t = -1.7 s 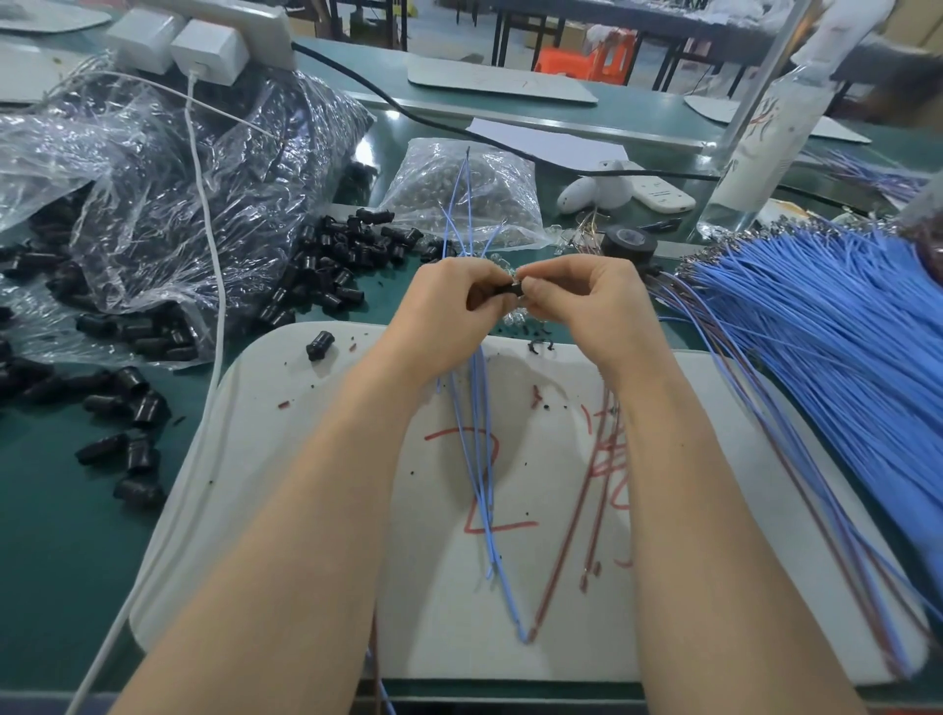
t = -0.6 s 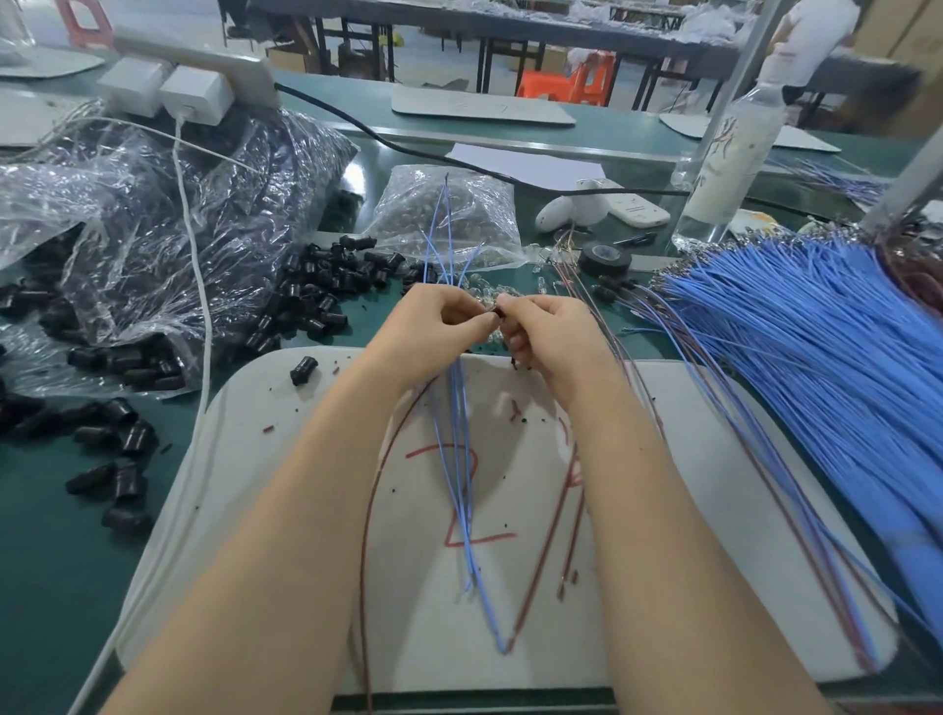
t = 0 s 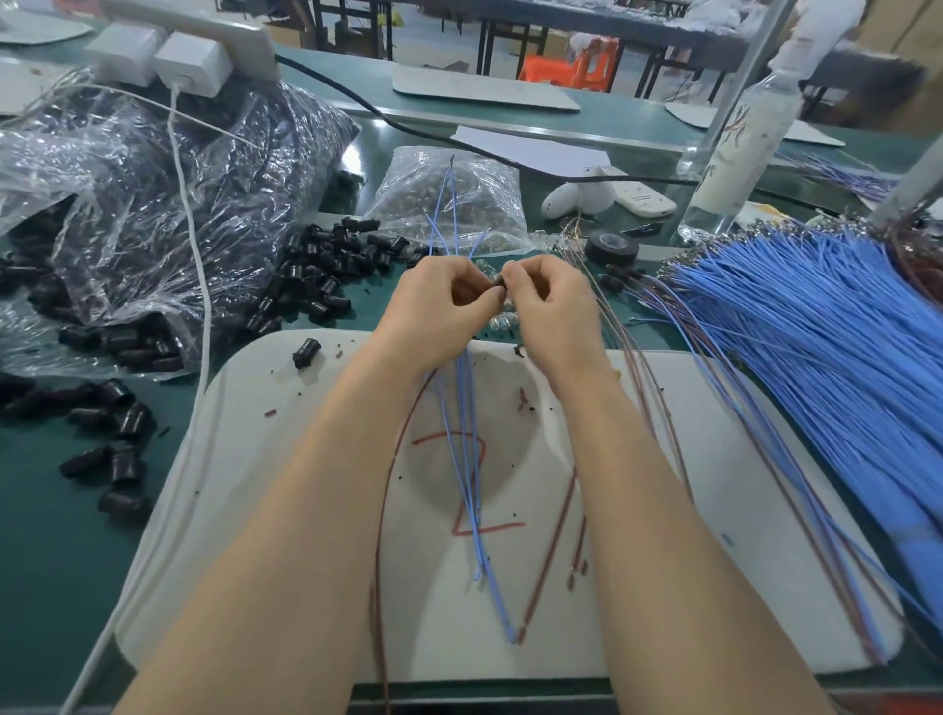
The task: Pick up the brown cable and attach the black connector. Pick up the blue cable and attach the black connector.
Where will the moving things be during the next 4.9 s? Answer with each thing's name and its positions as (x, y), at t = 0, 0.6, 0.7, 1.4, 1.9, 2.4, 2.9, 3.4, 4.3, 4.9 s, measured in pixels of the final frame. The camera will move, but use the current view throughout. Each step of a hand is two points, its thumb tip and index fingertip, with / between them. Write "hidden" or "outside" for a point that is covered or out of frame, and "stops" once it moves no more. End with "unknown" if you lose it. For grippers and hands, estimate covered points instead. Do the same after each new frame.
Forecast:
black connector: (498, 282) (455, 259) (459, 265) (463, 270) (470, 275) (483, 286) (495, 282) (488, 182) hidden hidden
brown cable: (380, 523) (401, 500) (403, 500) (405, 510) (394, 528) (381, 607) (374, 617) (402, 458) hidden hidden
blue cable: hidden hidden hidden (368, 669) (367, 682) (375, 684) (367, 679) (399, 359) hidden hidden
left hand: (504, 291)/(501, 301) (459, 265)/(458, 256) (462, 273)/(461, 260) (463, 284)/(468, 265) (469, 283)/(481, 268) (479, 291)/(492, 277) (493, 287)/(496, 277) (489, 197)/(489, 193) (690, 286)/(706, 282) (276, 221)/(277, 202)
right hand: (506, 262)/(498, 281) (526, 305)/(513, 290) (521, 308)/(514, 296) (495, 266)/(481, 255) (497, 263)/(487, 259) (506, 274)/(493, 268) (509, 269)/(500, 265) (502, 216)/(486, 193) (699, 333)/(715, 324) (357, 305)/(345, 284)

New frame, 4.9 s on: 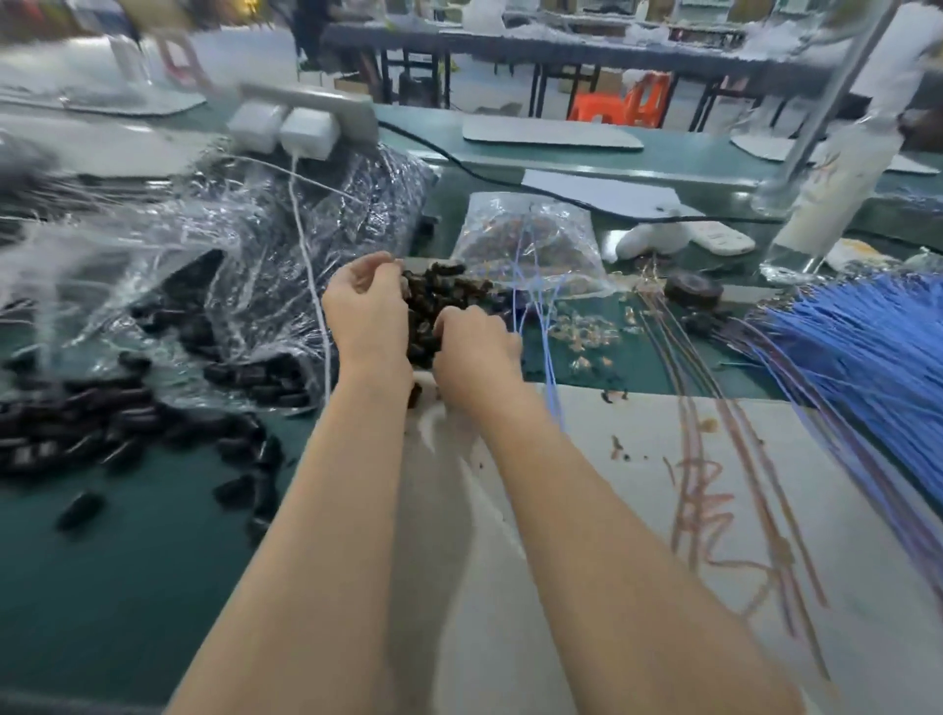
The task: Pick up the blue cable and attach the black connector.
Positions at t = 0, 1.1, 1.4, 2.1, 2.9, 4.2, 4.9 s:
black connector: hidden (575, 306) (522, 300) (606, 344) (546, 311) (581, 330) (583, 325)
blue cable: (572, 465) (572, 465) (569, 460) (678, 309) (751, 261) (759, 257) (752, 244)
left hand: (392, 273)/(394, 256) (597, 323)/(591, 317) (516, 303)/(523, 303) (612, 325)/(637, 337) (546, 302)/(569, 309) (589, 335)/(583, 325) (591, 330)/(582, 332)
right hand: (452, 346)/(440, 326) (578, 297)/(579, 312) (537, 365)/(563, 372) (729, 278)/(735, 278) (688, 280)/(678, 280) (673, 272)/(655, 278) (597, 302)/(602, 309)

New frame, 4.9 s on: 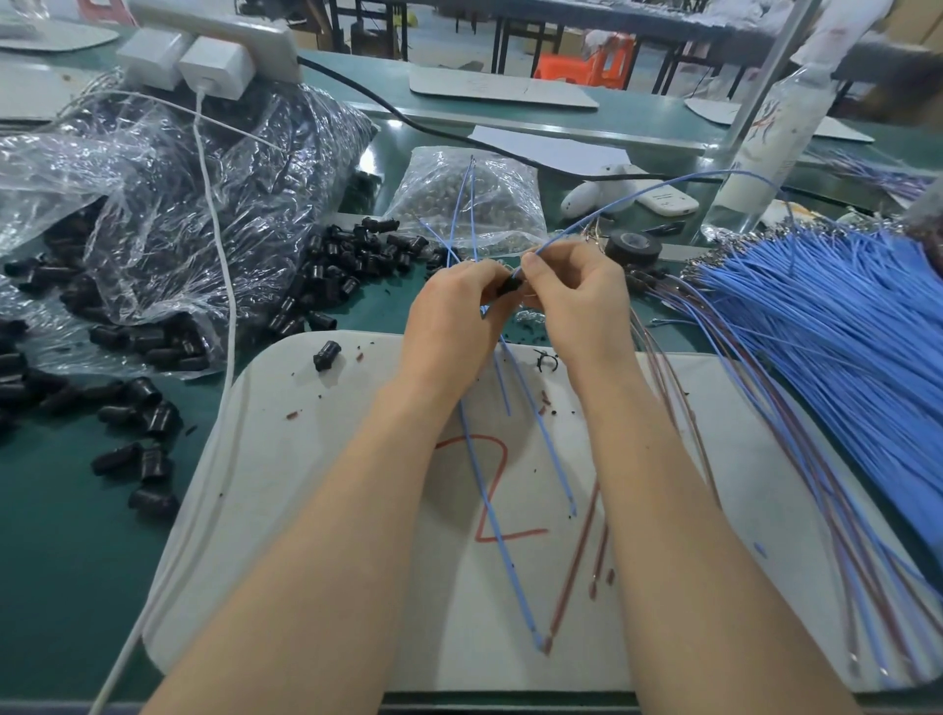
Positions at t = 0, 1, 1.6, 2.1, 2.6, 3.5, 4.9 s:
black connector: (511, 282) (510, 288) (514, 269) (434, 251) (492, 245) (452, 238) (535, 282)
blue cable: (663, 183) (660, 182) (655, 188) (368, 389) (436, 484) (461, 492) (455, 490)
brown cable: (591, 513) (591, 513) (591, 513) (591, 513) (591, 513) (591, 513) (590, 267)
left hand: (518, 286)/(511, 289) (507, 296)/(507, 290) (518, 277)/(521, 271) (444, 248)/(456, 259) (490, 256)/(492, 259) (464, 249)/(469, 250) (532, 293)/(543, 289)
right hand: (524, 257)/(527, 263) (520, 265)/(524, 274) (519, 247)/(502, 240) unknown

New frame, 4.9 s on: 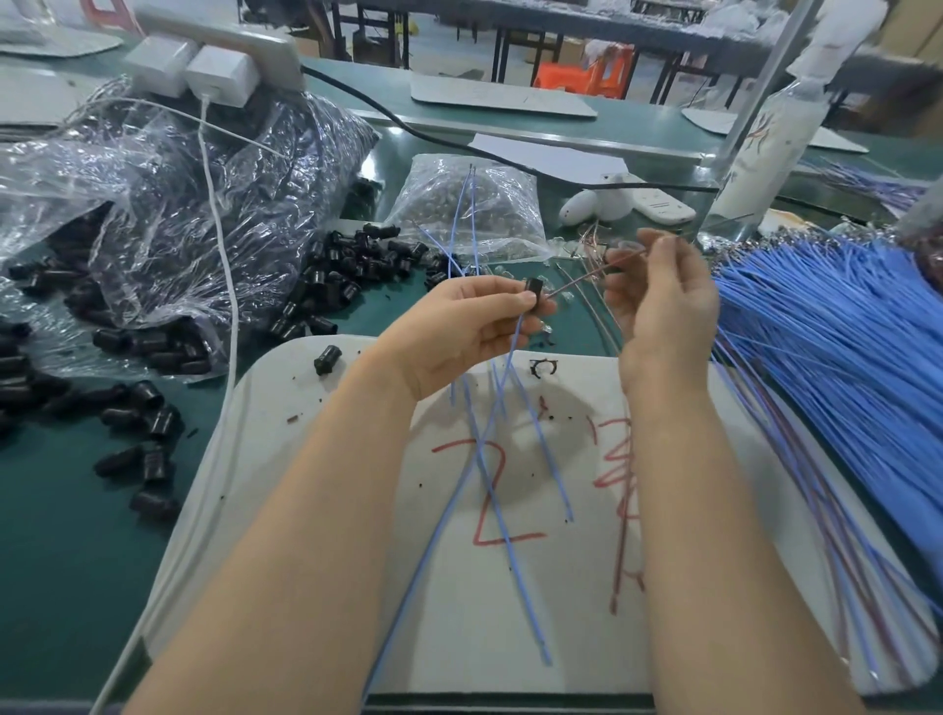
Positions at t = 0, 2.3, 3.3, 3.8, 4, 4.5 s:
black connector: (533, 289) hidden hidden hidden (450, 249) (465, 264)
blue cable: (454, 494) hidden hidden hidden (414, 442) hidden
brown cable: (586, 276) hidden hidden hidden (465, 483) (482, 481)

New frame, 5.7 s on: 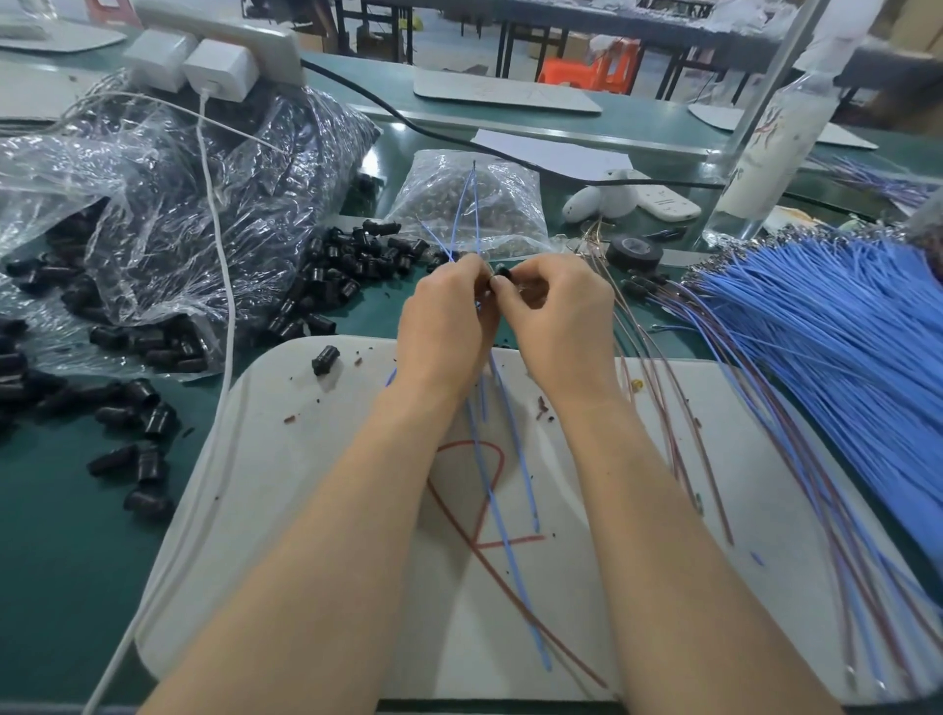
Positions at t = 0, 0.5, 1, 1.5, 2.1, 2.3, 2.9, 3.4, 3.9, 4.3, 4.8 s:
black connector: (501, 276) (484, 273) (495, 276) (517, 289) (526, 291) (517, 299) outside hidden hidden hidden hidden
black connector: (324, 360) (324, 360) (324, 360) (324, 360) (324, 360) (324, 360) (324, 360) (324, 360) (324, 360) (321, 344) (506, 283)
blue cable: (392, 377) hidden hidden hidden hidden hidden (653, 398) hidden hidden hidden hidden
brown cable: (479, 553) (476, 551) (477, 544) (451, 586) (449, 607) (445, 606) (657, 390) hidden hidden hidden hidden
left hand: (491, 284)/(487, 287) (479, 279)/(478, 282) (479, 286)/(484, 284) (509, 302)/(520, 289) (518, 302)/(525, 296) (512, 308)/(519, 301) outside (749, 323)/(746, 325) (541, 189)/(548, 170) (280, 173)/(280, 151) (505, 272)/(510, 293)
right hand: (498, 275)/(506, 276) (519, 264)/(509, 251) (522, 266)/(506, 260) (534, 284)/(527, 274) (538, 282)/(533, 278) (526, 288)/(525, 292) (638, 204)/(588, 248) (763, 388)/(775, 391) (523, 293)/(527, 293) (305, 368)/(311, 360) (506, 289)/(517, 283)

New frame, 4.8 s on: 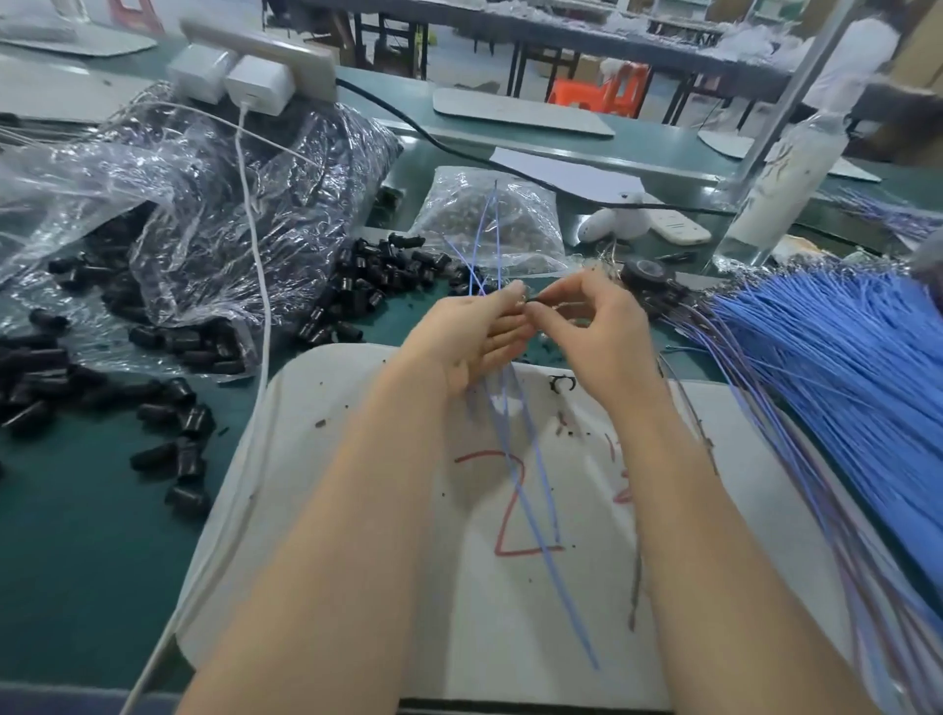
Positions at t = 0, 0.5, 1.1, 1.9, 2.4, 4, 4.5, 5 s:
black connector: (528, 299) (467, 267) (458, 275) (479, 286) (551, 313) (527, 232) (501, 252) (479, 269)
blue cable: (528, 509) (528, 509) (528, 509) (698, 457) (627, 280) (604, 182) (512, 313) (438, 495)
left hand: (525, 288)/(529, 309) (481, 269)/(468, 273) (465, 277)/(460, 279) (475, 279)/(475, 284) (552, 320)/(570, 325) (517, 248)/(530, 250) unknown
right hand: (526, 305)/(537, 299) (497, 352)/(512, 359) (511, 349)/(525, 340) (567, 295)/(555, 284) (609, 275)/(603, 273) (527, 268)/(530, 240) (515, 294)/(522, 313) (464, 348)/(488, 386)

